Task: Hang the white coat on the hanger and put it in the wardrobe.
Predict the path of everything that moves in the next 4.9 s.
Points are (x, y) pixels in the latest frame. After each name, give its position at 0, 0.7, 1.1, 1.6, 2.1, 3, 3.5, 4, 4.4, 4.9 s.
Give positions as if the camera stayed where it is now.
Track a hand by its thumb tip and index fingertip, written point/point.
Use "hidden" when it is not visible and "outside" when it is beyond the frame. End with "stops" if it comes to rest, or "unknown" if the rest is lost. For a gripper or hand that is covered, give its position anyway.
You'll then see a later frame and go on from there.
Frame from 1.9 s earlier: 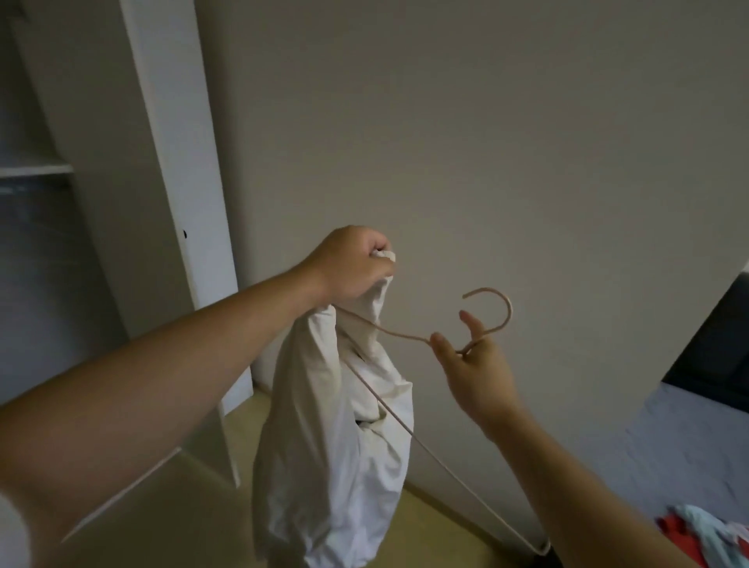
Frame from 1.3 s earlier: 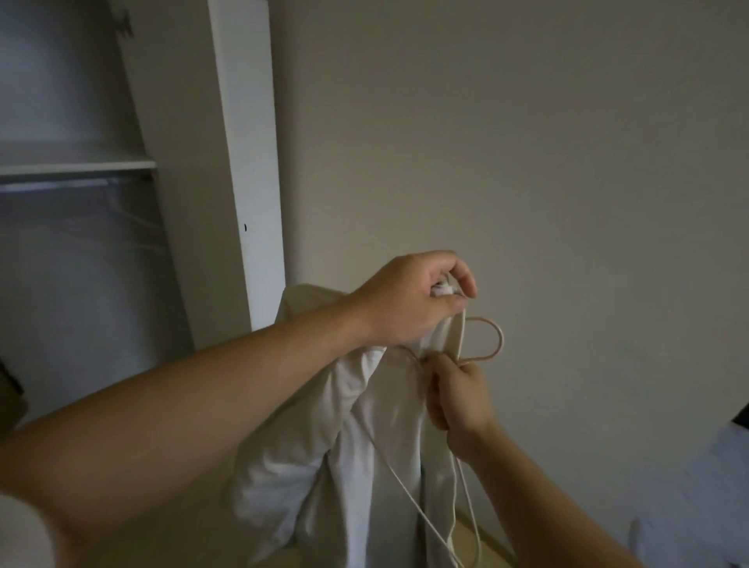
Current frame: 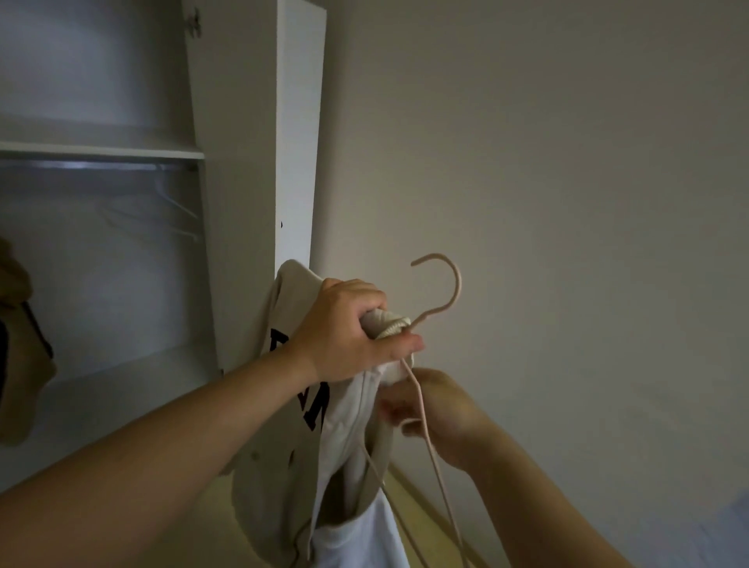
white RUNNER jacket: (322, 433) (281, 417) (223, 425) (167, 400) (106, 344) (130, 263) (93, 238) (117, 281) (123, 280) (121, 257)
pink hanger: (392, 369) (301, 318) (238, 314) (181, 288) (97, 265) (115, 206) (103, 193) (111, 219) (113, 215) (106, 192)
left hand: (421, 332)/(368, 332) (326, 284)/(283, 293) (270, 297)/(234, 295) (208, 270)/(172, 283) (123, 243)/(77, 266) (127, 192)/(126, 202) (108, 192)/(90, 192) (98, 214)/(92, 219) (71, 210)/(72, 213) (67, 188)/(66, 189)
right hand: (384, 395)/(378, 398) (376, 447)/(378, 454) (348, 300)/(352, 318) (223, 261)/(222, 276) (163, 279)/(173, 288) (168, 225)/(177, 219) (129, 207)/(137, 213) (133, 218)/(140, 224) (140, 212)/(143, 216) (133, 192)/(135, 195)

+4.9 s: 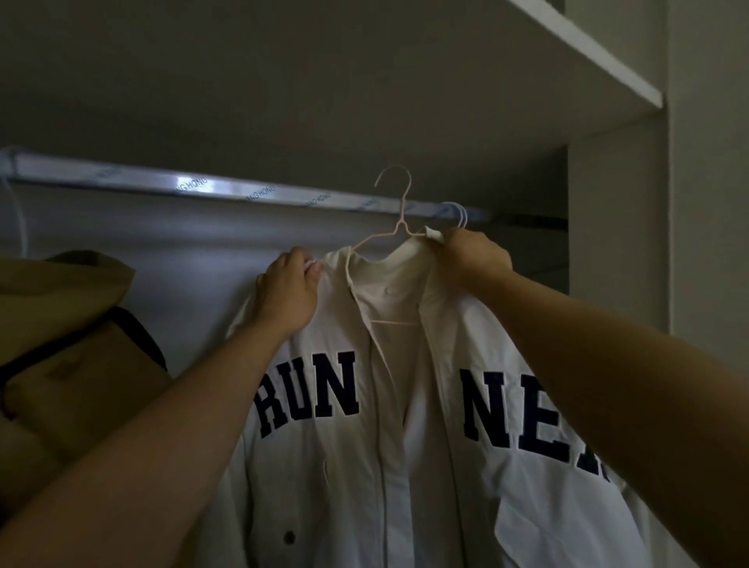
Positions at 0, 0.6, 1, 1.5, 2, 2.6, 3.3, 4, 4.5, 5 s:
white RUNNER jacket: (410, 422) (412, 399) (407, 410) (409, 435) (414, 440) (419, 440) (399, 445) (413, 442) (403, 481) (412, 513)
pink hanger: (398, 252) (397, 252) (395, 277) (396, 278) (396, 278) (396, 278) (396, 278) hidden hidden hidden
left hand: (314, 260)/(308, 268) (319, 266)/(318, 263) (319, 289)/(320, 301) (294, 312)/(275, 325) (297, 299)/(293, 315) (348, 267)/(340, 292) (351, 271)/(344, 277) outside outside outside
right hand: (441, 250)/(446, 256) (434, 252)/(437, 252) (424, 268)/(439, 275) (446, 265)/(443, 283) (518, 303)/(508, 322) (512, 295)/(542, 302) (476, 337)/(495, 315) outside outside outside

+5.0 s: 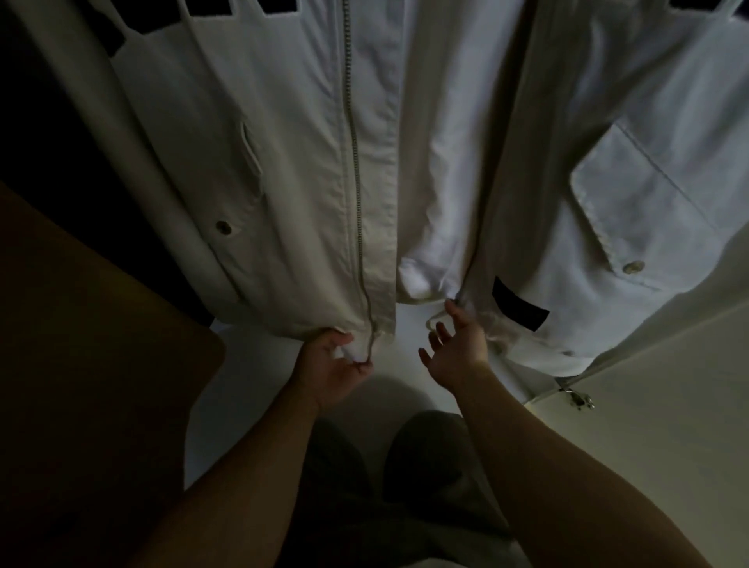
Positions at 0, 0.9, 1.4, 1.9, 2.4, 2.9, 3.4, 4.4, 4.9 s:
white RUNNER jacket: (415, 164) (412, 169) (424, 165) (423, 170) (411, 166) (424, 170) (423, 174) (410, 179) (412, 180)
left hand: (354, 340)/(357, 330) (370, 340)/(369, 324) (387, 336)/(390, 330) (399, 316)/(392, 318) (371, 322)/(382, 318) (366, 316)/(377, 321) (379, 331)/(370, 339) (390, 341)/(380, 337) (392, 344)/(379, 337)
right hand: (438, 304)/(443, 303) (435, 348)/(447, 344) (430, 354)/(434, 352) (420, 358)/(426, 353) (414, 358)/(419, 354) (415, 358)/(415, 355) (404, 347)/(395, 347) (401, 353)/(395, 357) (398, 352)/(397, 355)

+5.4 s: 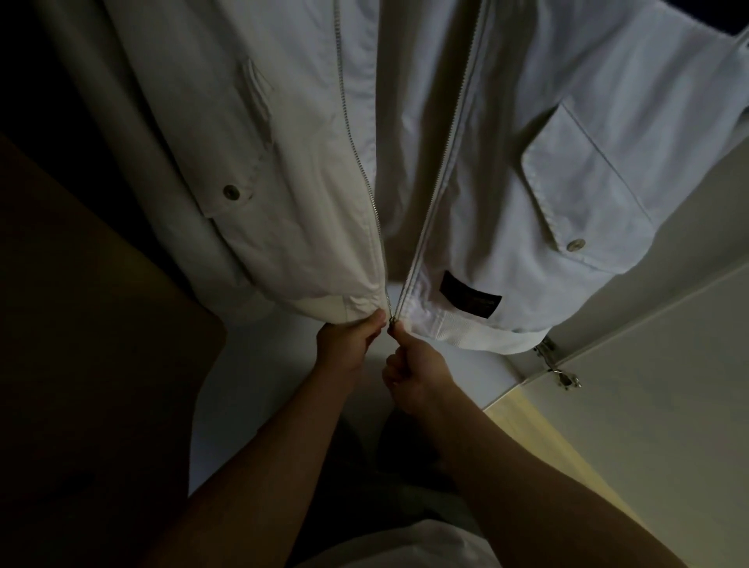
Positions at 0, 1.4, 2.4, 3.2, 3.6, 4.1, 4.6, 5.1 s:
white RUNNER jacket: (404, 152) (393, 119) (389, 94) (389, 71) (399, 64) (404, 9) outside outside
left hand: (383, 317)/(374, 313) (354, 313)/(352, 314) (374, 307)/(360, 297) (372, 262)/(349, 267) (371, 210)/(355, 221) (385, 122)/(370, 129) (387, 35)/(366, 73) outside
right hand: (391, 329)/(386, 329) (377, 297)/(391, 295) (368, 294)/(366, 303) (368, 188)/(376, 195) (380, 183)/(385, 192) (389, 66)/(394, 84) outside unknown

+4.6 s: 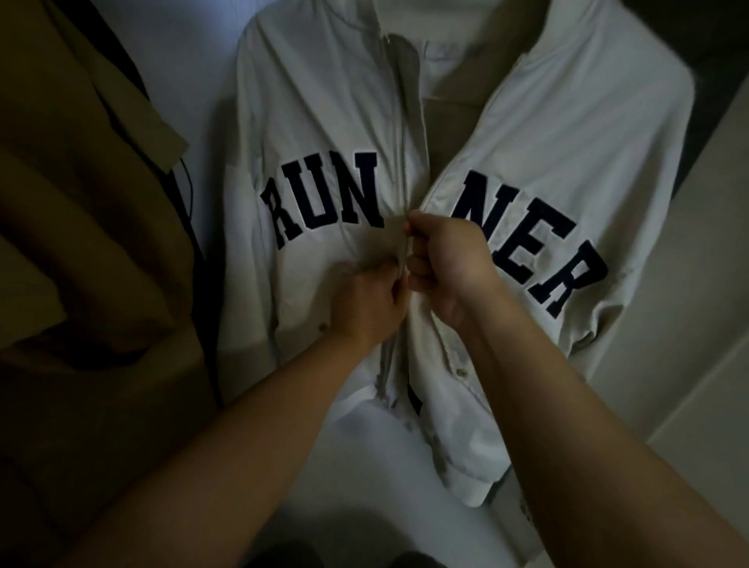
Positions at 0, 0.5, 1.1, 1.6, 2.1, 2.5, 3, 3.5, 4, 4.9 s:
white RUNNER jacket: (427, 234) (422, 239) (423, 247) (427, 253) (427, 253) (427, 248) (424, 248) (417, 240) (425, 240) (433, 238)
left hand: (404, 274)/(391, 285) (415, 224)/(397, 247) (414, 231)/(397, 251) (421, 236)/(395, 255) (421, 236)/(397, 256) (422, 236)/(396, 257) (276, 25)/(250, 18) outside/(235, 48) outside/(277, 5) outside
right hand: (409, 225)/(413, 236) (423, 164)/(423, 172) (433, 82)/(432, 87) (442, 123)/(436, 134) (429, 164)/(433, 174) (446, 25)/(448, 34) outside outside outside outside/(631, 75)

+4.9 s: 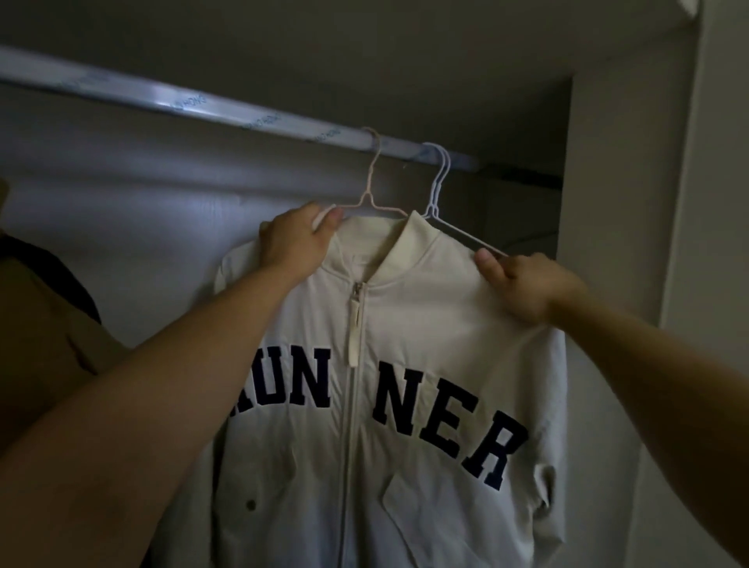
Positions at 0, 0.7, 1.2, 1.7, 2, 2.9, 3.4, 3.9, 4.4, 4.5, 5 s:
white RUNNER jacket: (374, 398) (370, 402) (356, 387) (346, 399) (350, 407) outside (201, 423) stops
pink hanger: (366, 217) (366, 217) (366, 217) (366, 217) (354, 209) (144, 188) (144, 195) stops
white wire hanger: (439, 223) (439, 223) (439, 223) (439, 223) (439, 223) (439, 223) (436, 257) (413, 259) (441, 241) (421, 248) (394, 293)
white wire hanger: (434, 221) (434, 221) (434, 221) (434, 221) (434, 221) (434, 221) (438, 258) (409, 258) (427, 248) (427, 256) (410, 272)
left hand: (336, 206)/(320, 228) (296, 194)/(303, 222) (238, 214)/(238, 258) (326, 207)/(321, 210) (350, 194)/(349, 181) (161, 174)/(169, 188) (405, 288)/(398, 299) (401, 292)/(392, 270) (382, 264)/(375, 252) (375, 253)/(366, 246) (361, 239)/(340, 237)
right hand: (479, 247)/(484, 274) (413, 212)/(432, 228) (406, 206)/(414, 226) (406, 208)/(409, 239) (422, 241)/(435, 274) (173, 291)/(205, 339) (486, 277)/(490, 252) (479, 266)/(470, 259) (474, 237)/(468, 223) (469, 240)/(462, 229) (475, 296)/(463, 290)

